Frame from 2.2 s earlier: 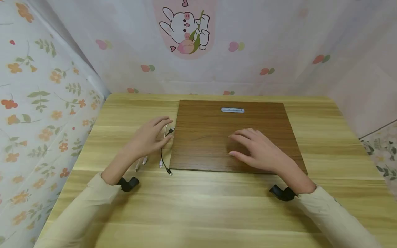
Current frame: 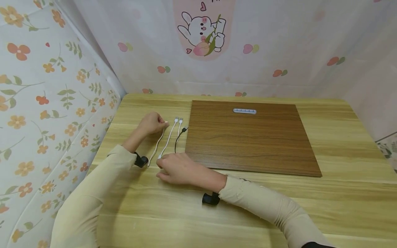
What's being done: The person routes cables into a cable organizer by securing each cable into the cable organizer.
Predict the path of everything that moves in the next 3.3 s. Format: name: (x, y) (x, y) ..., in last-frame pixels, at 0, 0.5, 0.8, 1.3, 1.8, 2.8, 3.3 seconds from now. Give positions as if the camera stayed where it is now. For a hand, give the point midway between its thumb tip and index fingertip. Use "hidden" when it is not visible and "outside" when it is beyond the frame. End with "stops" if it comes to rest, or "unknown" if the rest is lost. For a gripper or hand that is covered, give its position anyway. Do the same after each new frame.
left hand: (166, 126) (165, 127) (162, 127) (161, 125) (160, 123) stops
right hand: (162, 174) (162, 173) (160, 171) (151, 166) (144, 166) (148, 166) (150, 163)

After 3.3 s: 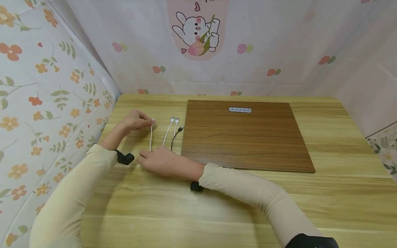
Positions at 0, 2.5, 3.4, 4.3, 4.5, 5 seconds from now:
white USB cable: (151, 139) (186, 137) (201, 135) (218, 133) (221, 133) (225, 130)
left hand: (154, 122) (183, 120) (199, 118) (221, 115) (224, 114) (227, 112)

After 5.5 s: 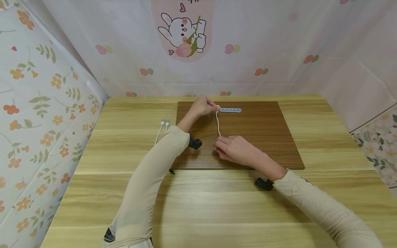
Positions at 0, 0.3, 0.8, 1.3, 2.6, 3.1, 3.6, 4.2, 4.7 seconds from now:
white USB cable: (218, 127) (219, 125) (220, 123) stops
left hand: (220, 109) (221, 107) (221, 104) (223, 105) (226, 104) (226, 104) (226, 104) (221, 104) (214, 105)
right hand: (219, 150) (220, 147) (221, 143) (221, 142) (225, 137) (224, 138) (224, 141) (225, 141) (218, 144)

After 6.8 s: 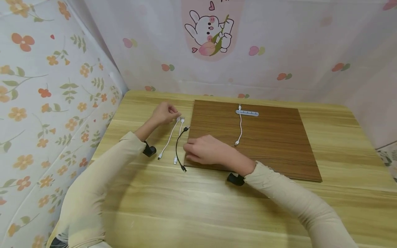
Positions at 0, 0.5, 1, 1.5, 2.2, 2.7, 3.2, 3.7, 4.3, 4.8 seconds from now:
white USB cable: (170, 138) (170, 138) (170, 138) (170, 137) (170, 136) (172, 135) (173, 135) (173, 135) (174, 134) (179, 133)
right hand: (190, 156) (182, 160) (180, 161) (171, 160) (166, 159) (166, 158) (165, 158) (165, 159) (168, 156) (174, 155)

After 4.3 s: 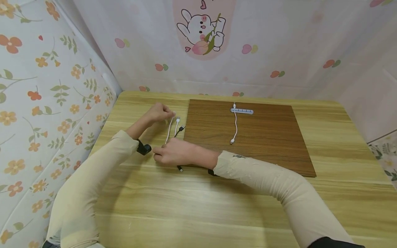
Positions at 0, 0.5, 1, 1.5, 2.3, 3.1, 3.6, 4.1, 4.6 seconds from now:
white USB cable: (168, 134) (173, 133) (180, 128) (187, 126) (202, 122) (213, 121) (221, 119) (227, 119) (232, 118)
left hand: (170, 115) (174, 114) (179, 110) (186, 108) (201, 107) (216, 105) (223, 102) (228, 100) (234, 98)
right hand: (163, 156) (169, 155) (179, 151) (191, 149) (206, 147) (218, 145) (225, 144) (230, 143) (236, 142)

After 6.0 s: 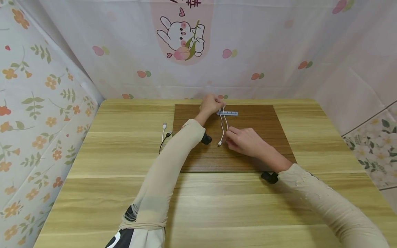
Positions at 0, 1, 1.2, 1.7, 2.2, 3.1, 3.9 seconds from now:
left hand: (226, 104) (227, 107) (226, 107) (226, 107) (226, 107) (215, 104) (193, 104)
right hand: (230, 141) (230, 142) (230, 142) (229, 144) (227, 144) (222, 145) (207, 143)

